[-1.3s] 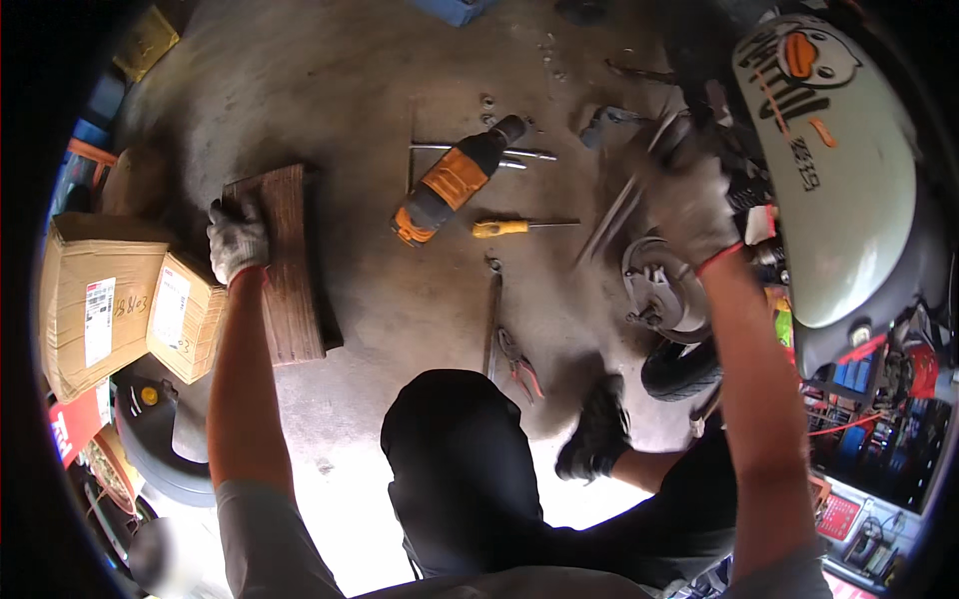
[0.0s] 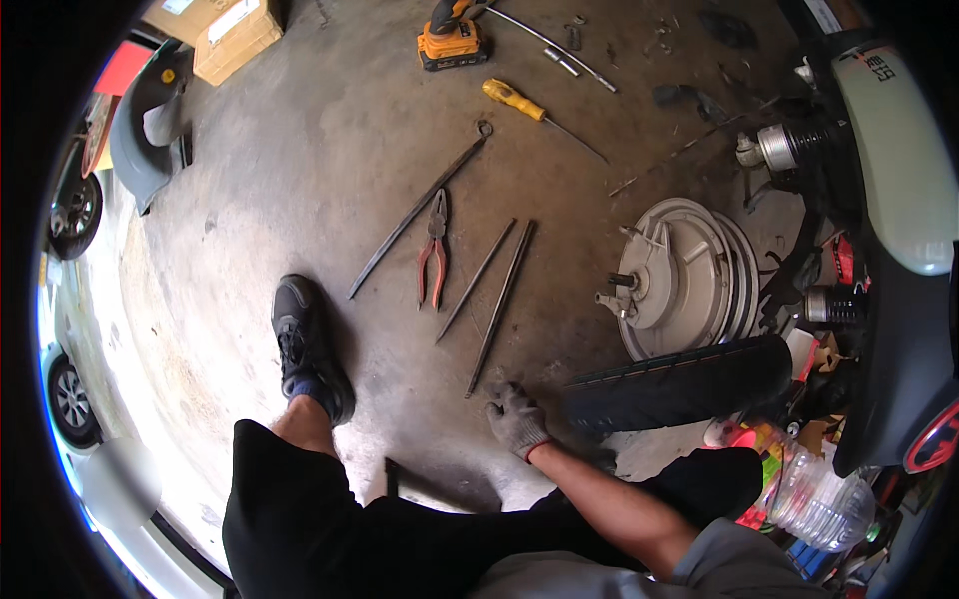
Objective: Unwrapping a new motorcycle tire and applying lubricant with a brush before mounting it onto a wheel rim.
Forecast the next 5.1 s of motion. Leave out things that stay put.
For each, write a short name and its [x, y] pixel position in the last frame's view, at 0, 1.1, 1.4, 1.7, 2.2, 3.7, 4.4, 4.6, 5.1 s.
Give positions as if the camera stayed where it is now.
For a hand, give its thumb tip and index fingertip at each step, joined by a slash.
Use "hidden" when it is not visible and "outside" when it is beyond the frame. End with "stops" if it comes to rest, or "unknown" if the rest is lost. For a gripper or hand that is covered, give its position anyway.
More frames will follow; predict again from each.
black motorcycle tire: [677, 386] [677, 386] [677, 386] [677, 386] [677, 386] [569, 486] [538, 442] [576, 485] [586, 473]
left hand: [261, 480]/[274, 486] [222, 440]/[228, 437] [171, 411]/[183, 394] [282, 499]/[272, 430] [683, 414]/[701, 345] [524, 536]/[518, 483] [584, 553]/[556, 516] [581, 556]/[572, 512] [591, 561]/[543, 521]
right hand: [494, 404]/[496, 389] [483, 395]/[482, 383] [509, 402]/[506, 385] [579, 441]/[576, 421] [771, 428]/[780, 401] [668, 491]/[670, 471] [622, 513]/[617, 496] [641, 535]/[642, 509] [646, 521]/[646, 484]

